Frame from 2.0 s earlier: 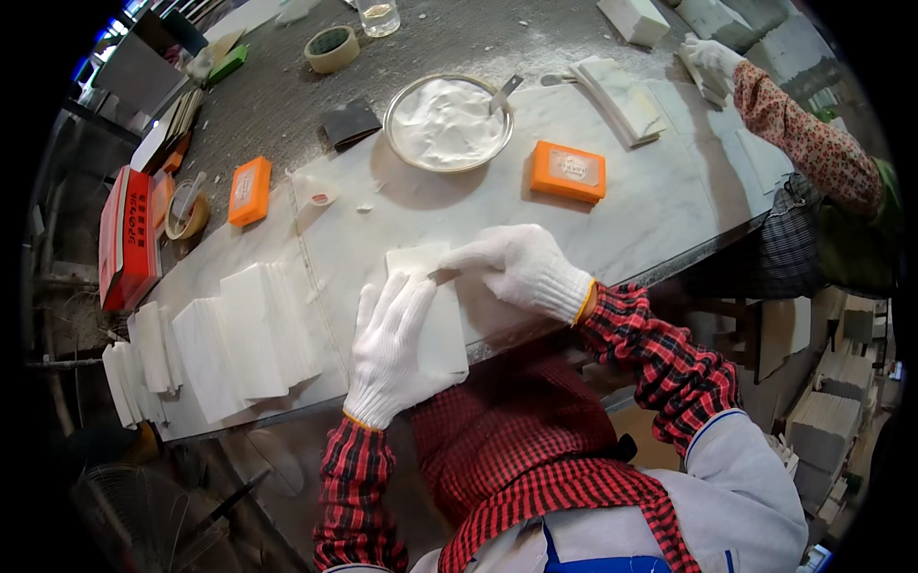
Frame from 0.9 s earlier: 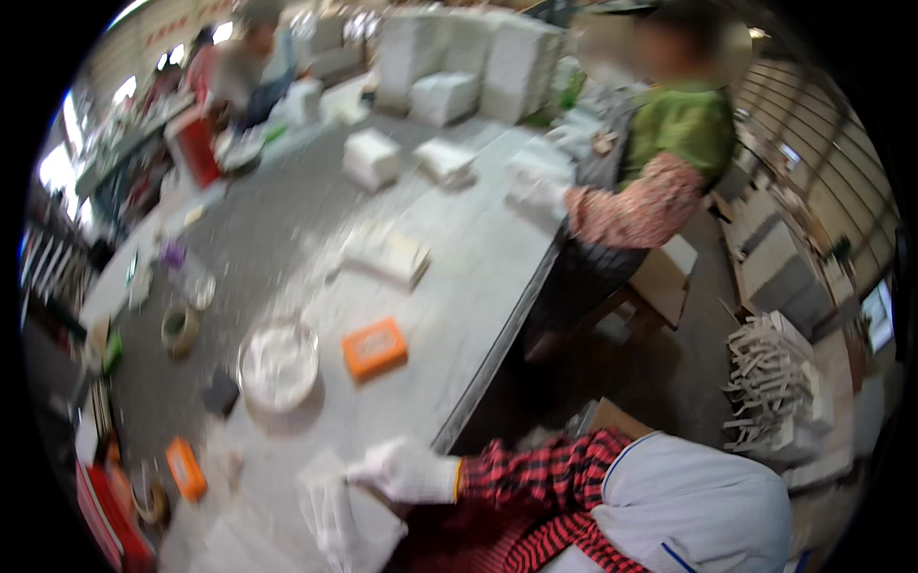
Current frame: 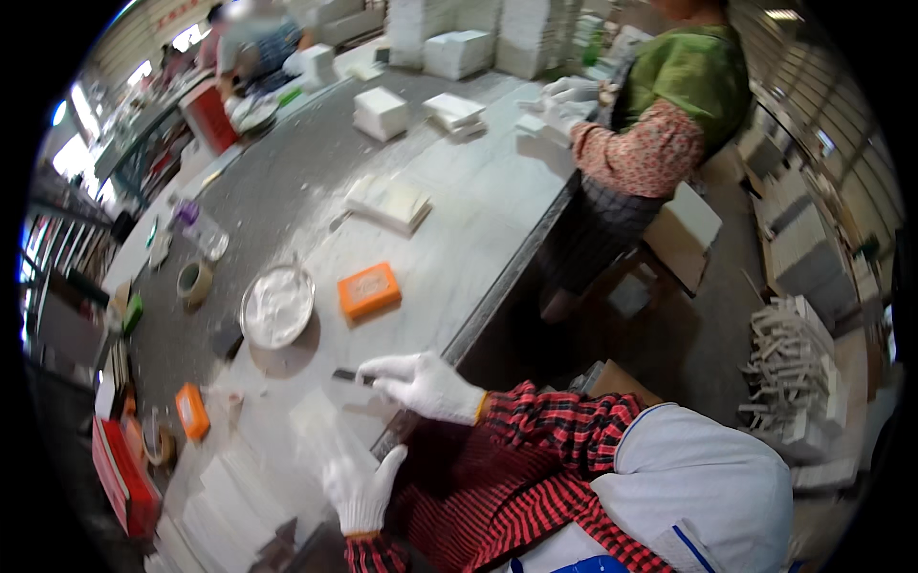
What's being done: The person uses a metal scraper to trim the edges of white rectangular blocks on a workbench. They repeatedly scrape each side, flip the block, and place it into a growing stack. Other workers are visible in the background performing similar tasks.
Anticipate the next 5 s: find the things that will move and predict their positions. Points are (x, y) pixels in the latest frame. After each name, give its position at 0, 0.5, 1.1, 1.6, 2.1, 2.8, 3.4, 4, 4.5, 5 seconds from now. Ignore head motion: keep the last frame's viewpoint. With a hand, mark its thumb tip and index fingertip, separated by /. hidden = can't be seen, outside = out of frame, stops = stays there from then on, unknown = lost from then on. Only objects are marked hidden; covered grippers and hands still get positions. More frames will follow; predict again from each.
flat metal scraper blade: (351, 377) (425, 431) (328, 403) (323, 409) (342, 425) (409, 361) (452, 325) (411, 384) (335, 422) (343, 421)
left hand: (399, 456)/(331, 416) (400, 425)/(397, 408) (403, 458)/(354, 453) (396, 450)/(359, 451) (397, 453)/(361, 455) (404, 432)/(339, 410) (478, 436)/(458, 423) (418, 454)/(395, 436) (390, 461)/(322, 460) (390, 461)/(325, 459)
right hand: (382, 385)/(367, 373) (439, 438)/(414, 419) (350, 390)/(331, 384) (352, 392)/(326, 394) (368, 409)/(345, 411) (434, 361)/(418, 351) (476, 356)/(460, 319) (438, 380)/(421, 373) (354, 407)/(341, 407) (367, 403)/(349, 408)

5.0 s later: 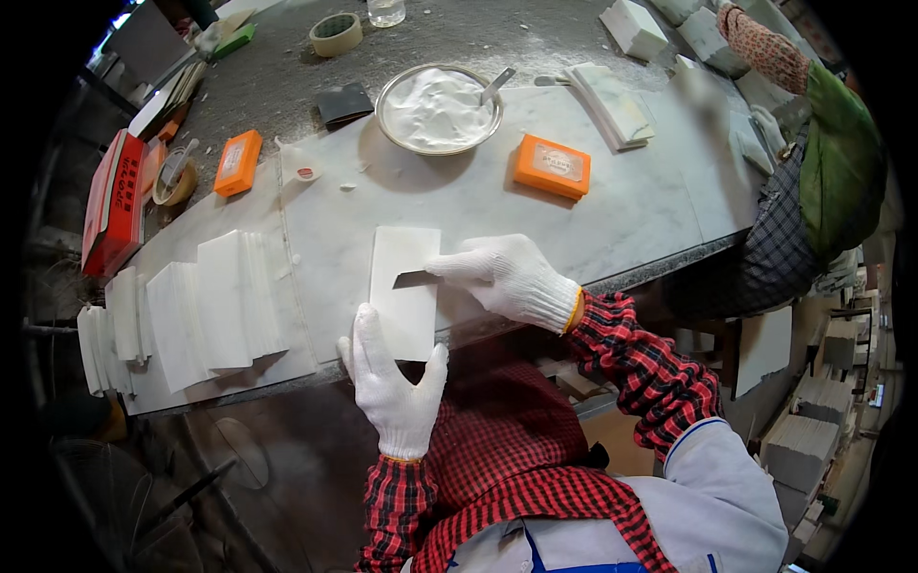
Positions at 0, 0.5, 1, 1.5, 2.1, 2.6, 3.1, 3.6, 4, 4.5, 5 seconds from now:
white marble tile: (403, 294) (406, 294) (406, 294) (406, 272) (405, 280) (398, 304) (394, 299) (370, 279) (414, 298) (428, 300) (414, 295)
flat metal scraper blade: (416, 279) (414, 276) (418, 274) (556, 281) (534, 304) (429, 250) (376, 262) (447, 241) (527, 273) (532, 253) (450, 126)
left hand: (431, 351)/(365, 310) (430, 353)/(367, 307) (430, 349)/(367, 306) (450, 338)/(397, 275) (431, 346)/(404, 284) (405, 347)/(368, 288) (395, 343)/(366, 289) (384, 331)/(379, 293) (402, 343)/(410, 300) (417, 346)/(433, 301) (428, 352)/(415, 302)
right hand: (458, 277)/(434, 270) (450, 269)/(432, 258) (454, 266)/(433, 261) (584, 294)/(563, 278) (555, 331)/(530, 305) (467, 269)/(451, 244) (422, 281)/(402, 255) (476, 282)/(443, 255) (534, 294)/(521, 297) (505, 286)/(524, 278) (472, 165)/(475, 109)

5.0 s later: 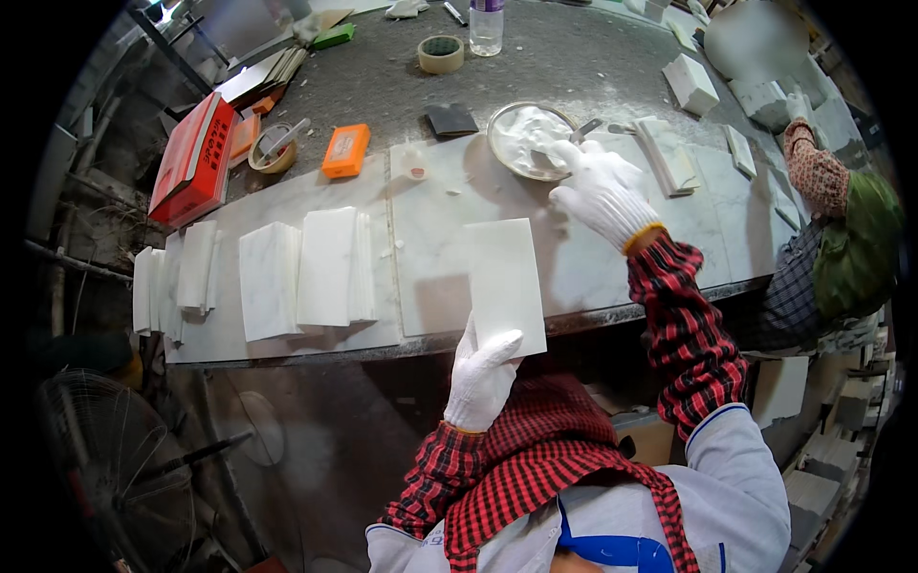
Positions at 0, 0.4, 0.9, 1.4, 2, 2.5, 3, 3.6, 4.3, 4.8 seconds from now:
white marble tile: (505, 286) (540, 316) (527, 294) (498, 290) (512, 300) (514, 300) (535, 318) (497, 286) (504, 299) (477, 307)
flat metal scraper blade: (546, 156) (565, 165) stops
orange sanding block: (620, 203) (620, 203) (620, 203) (620, 203) (620, 203) (607, 201) (566, 264) (572, 253) (584, 238) (584, 238)
left hand: (510, 334)/(502, 294) (546, 348)/(538, 302) (493, 336)/(499, 278) (482, 276)/(503, 259) (485, 278)/(511, 263) (495, 278)/(512, 266) (526, 294)/(514, 274) (467, 264)/(475, 248) (465, 274)/(492, 266) (446, 276)/(486, 267)
right hand: (559, 191)/(566, 146) (519, 280)/(542, 210) (594, 259)/(559, 269) (543, 301)/(558, 273) (582, 243)/(572, 246) (606, 208)/(613, 176) (559, 280)/(569, 232) (560, 258)/(572, 216) (569, 344)/(564, 311) (567, 263)/(585, 211)

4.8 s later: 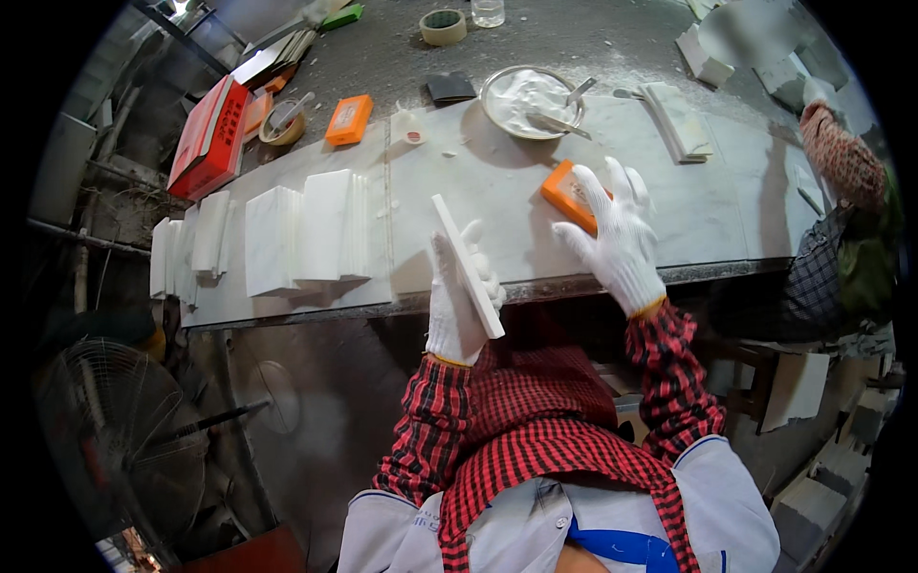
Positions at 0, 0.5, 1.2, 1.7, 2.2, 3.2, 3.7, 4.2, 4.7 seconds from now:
white marble tile: (468, 266) (490, 273) (491, 283) (498, 232) (607, 251) (661, 240) (673, 219) (671, 209) (673, 211)
orange sanding block: (574, 195) (516, 275) (524, 220) (571, 213) stops
left hand: (433, 233)/(479, 227) (463, 226)/(501, 227) (452, 232)/(488, 241) (479, 239)/(491, 223) (444, 269)/(477, 277) (376, 349)/(360, 323) (379, 341)/(383, 353) (354, 346)/(332, 322) (345, 270)/(292, 245)
right hand: (565, 225)/(581, 171) (520, 309)/(505, 263) (520, 251)/(510, 196) (499, 307)/(526, 225) (660, 264)/(578, 232) (693, 246)/(644, 221) (653, 249)/(685, 218) (655, 236)/(681, 212) (646, 251)/(674, 226)

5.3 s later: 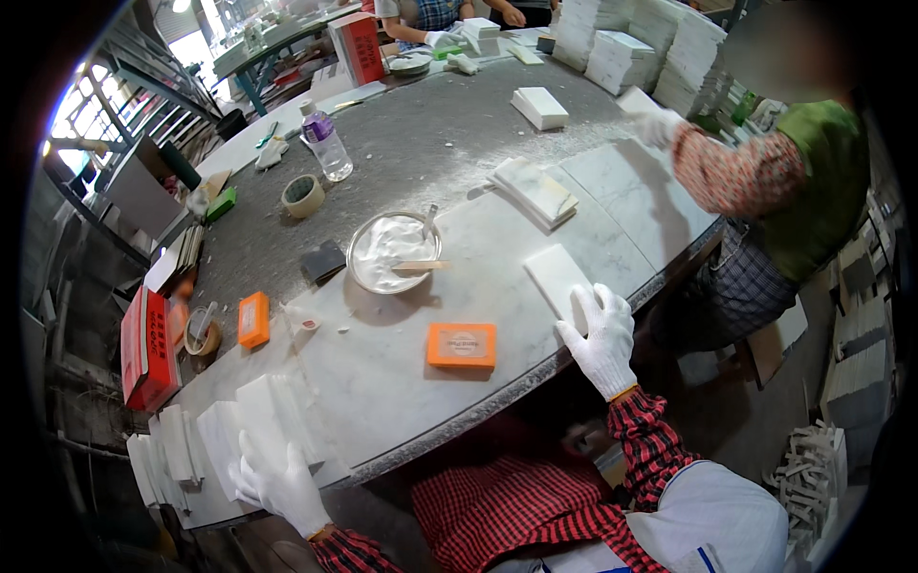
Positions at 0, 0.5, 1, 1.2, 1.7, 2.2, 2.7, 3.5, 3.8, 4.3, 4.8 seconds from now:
white marble tile: (264, 423) (266, 430) (405, 431) (435, 435) (411, 430) (436, 441) (407, 404) (398, 378) stops
flat metal scraper blade: (419, 265) (419, 265) (419, 265) (419, 265) (419, 265) (419, 265) (419, 265) (417, 244) (425, 246) (438, 261) (424, 341)
orange sanding block: (462, 345) (462, 345) (462, 345) (462, 345) (462, 345) (462, 345) (485, 310) stops
left hand: (290, 452)/(242, 435) (293, 461)/(237, 445) (434, 461)/(360, 445) (399, 452)/(398, 418) (392, 442)/(388, 414) (393, 449)/(401, 419) (416, 431)/(392, 394) (395, 397)/(381, 370) stops
right hand: (563, 325)/(579, 289) (517, 379)/(521, 334) (430, 381)/(405, 385) (433, 373)/(418, 390) (464, 426)/(446, 415) (420, 379)/(407, 377) (494, 322)/(485, 281) (450, 236)/(446, 230) (451, 237)/(449, 235) (470, 252)/(462, 257) (454, 331)/(446, 331)

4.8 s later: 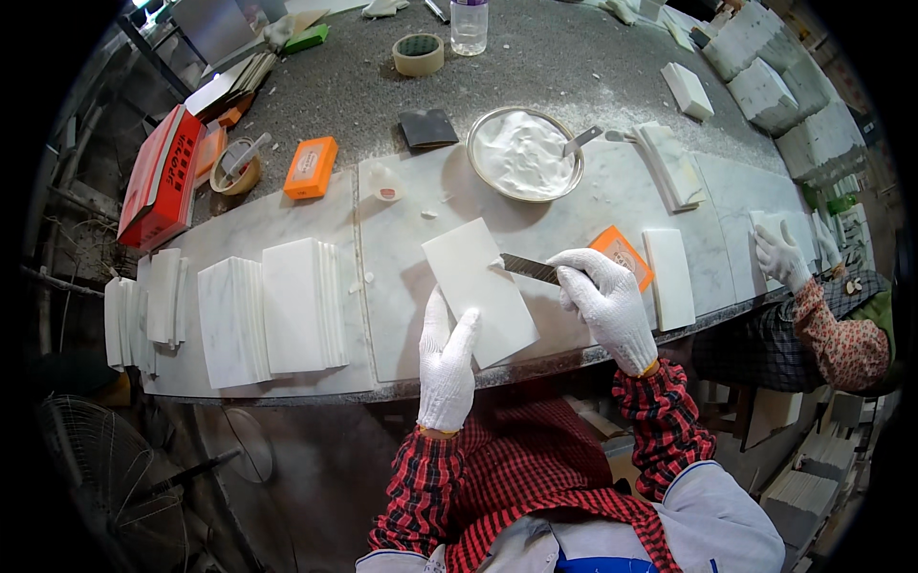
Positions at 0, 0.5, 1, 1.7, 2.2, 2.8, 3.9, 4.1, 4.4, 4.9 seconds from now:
white marble tile: (480, 291) (482, 291) (486, 291) (486, 293) (488, 295) (459, 324) (440, 330) stops
flat metal scraper blade: (529, 268) (536, 259) (578, 192) (533, 283) (539, 289) hidden (561, 193) stops
small translucent glue bottle: (383, 183) (383, 183) (383, 183) (383, 183) (383, 183) (383, 183) (476, 254) (513, 337) (503, 340) (503, 336)
left hand: (472, 312)/(458, 275) (473, 312)/(461, 274) (474, 309)/(466, 272) (475, 310)/(468, 274) (473, 312)/(469, 276) (446, 341)/(440, 300) (426, 348)/(421, 312) stops
right hand: (566, 270)/(552, 266) (574, 263)/(560, 258) (616, 205)/(605, 199) (572, 281)/(562, 281) (578, 286)/(565, 288) (581, 188)/(585, 181) (484, 269)/(481, 260) (526, 333)/(520, 325) (517, 332)/(513, 328) (516, 328)/(513, 324)

